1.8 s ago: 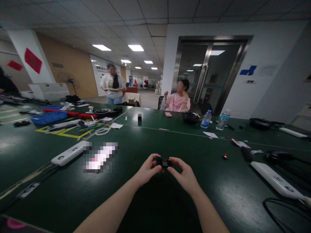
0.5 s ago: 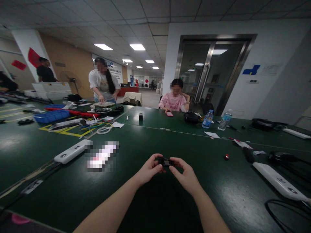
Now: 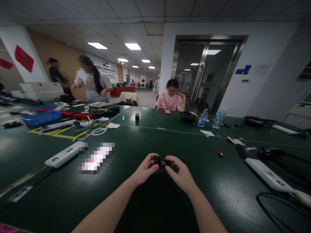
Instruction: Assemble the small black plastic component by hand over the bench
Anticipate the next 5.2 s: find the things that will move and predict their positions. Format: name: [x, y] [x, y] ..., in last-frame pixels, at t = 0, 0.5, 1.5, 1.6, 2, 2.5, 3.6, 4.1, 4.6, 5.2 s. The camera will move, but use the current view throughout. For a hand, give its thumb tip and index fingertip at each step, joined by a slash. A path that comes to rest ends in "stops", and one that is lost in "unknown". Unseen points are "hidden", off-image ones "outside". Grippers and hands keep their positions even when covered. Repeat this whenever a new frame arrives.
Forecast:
small translucent plastic cap: [163, 163] [163, 164] [164, 165] [164, 165] [164, 166] [165, 164] [189, 156] [185, 156] [169, 162] [164, 165]
right hand: [167, 167]/[165, 159] [164, 169]/[163, 163] [164, 170]/[163, 165] [164, 170]/[163, 165] [165, 170]/[163, 165] [166, 168]/[165, 163] [186, 157]/[186, 153] [182, 158]/[182, 152] [169, 165]/[168, 159] [164, 170]/[162, 164]

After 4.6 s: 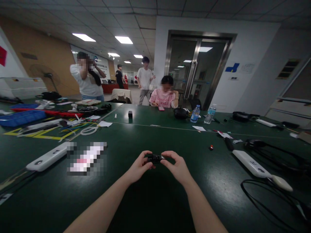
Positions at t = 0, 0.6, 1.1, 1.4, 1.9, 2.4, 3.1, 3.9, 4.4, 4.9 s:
small translucent plastic cap: [162, 157] [157, 161] stops
right hand: [162, 160]/[161, 155] [157, 165]/[155, 160] [158, 163]/[155, 158] [160, 164]/[157, 155] [160, 163]/[158, 155] [159, 164]/[158, 156] stops

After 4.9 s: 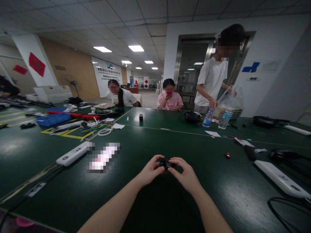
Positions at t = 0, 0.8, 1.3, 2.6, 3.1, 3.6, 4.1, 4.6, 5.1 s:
small translucent plastic cap: [169, 164] [171, 163] [181, 159] [184, 159] [177, 162] [168, 167] [167, 164] stops
right hand: [170, 169]/[168, 162] [171, 167]/[170, 162] [180, 163]/[179, 156] [184, 162]/[182, 157] [177, 165]/[176, 161] [168, 171]/[167, 166] [172, 169]/[169, 159] stops

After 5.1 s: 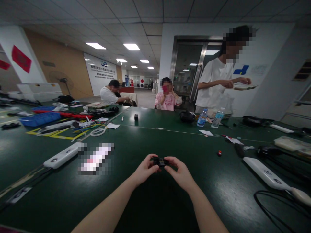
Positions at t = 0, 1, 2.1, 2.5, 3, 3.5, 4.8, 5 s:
small translucent plastic cap: [162, 163] [162, 163] [163, 165] [164, 165] [163, 166] [164, 166] [176, 158] [180, 157]
right hand: [166, 168]/[164, 159] [167, 167]/[165, 159] [165, 169]/[163, 162] [164, 170]/[163, 164] [164, 170]/[162, 165] [164, 170]/[163, 165] [176, 161]/[174, 154] [178, 160]/[177, 154]

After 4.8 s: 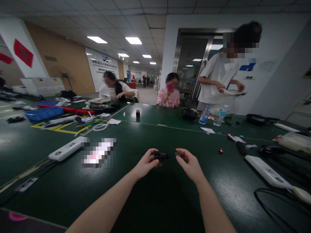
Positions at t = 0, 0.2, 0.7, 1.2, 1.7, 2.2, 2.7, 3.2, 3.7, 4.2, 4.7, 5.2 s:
small black plastic component body: [160, 155] [160, 155] [160, 156] [160, 156] [161, 157] [159, 158] [159, 157] [159, 162] [159, 161] [158, 161] [159, 161] [158, 158]
small translucent plastic cap: [177, 154] [181, 153] [183, 152] [181, 154] [173, 156] [164, 161] [164, 159] [164, 161] [164, 162] [163, 163] [164, 162] [162, 160]
left hand: [159, 161]/[158, 151] [159, 161]/[159, 152] [158, 160]/[158, 152] [158, 160]/[158, 151] [159, 161]/[159, 152] [160, 164]/[160, 155] [159, 161]/[159, 152] [160, 158]/[159, 158] [160, 159]/[159, 158] [160, 159]/[159, 158] [160, 159]/[159, 158] [161, 164]/[159, 153]
right hand: [177, 157]/[175, 150] [179, 156]/[178, 150] [181, 155]/[180, 151] [179, 156]/[179, 151] [172, 159]/[171, 154] [164, 165]/[162, 160] [167, 164]/[166, 151] [164, 166]/[163, 155] [163, 168]/[162, 156] [163, 168]/[162, 157] [164, 168]/[162, 157] [165, 165]/[164, 156]

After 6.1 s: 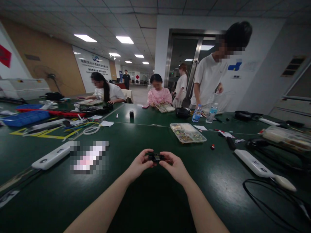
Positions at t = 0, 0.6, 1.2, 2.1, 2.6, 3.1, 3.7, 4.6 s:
small translucent plastic cap: [157, 158] [157, 157] [157, 158] [157, 161] [160, 159] [171, 154] [174, 151] [158, 160]
right hand: [160, 162]/[159, 154] [160, 162]/[159, 155] [160, 161]/[159, 155] [158, 166]/[158, 159] [160, 162]/[160, 158] [171, 155]/[169, 151] [172, 154]/[173, 149] [159, 163]/[158, 158]

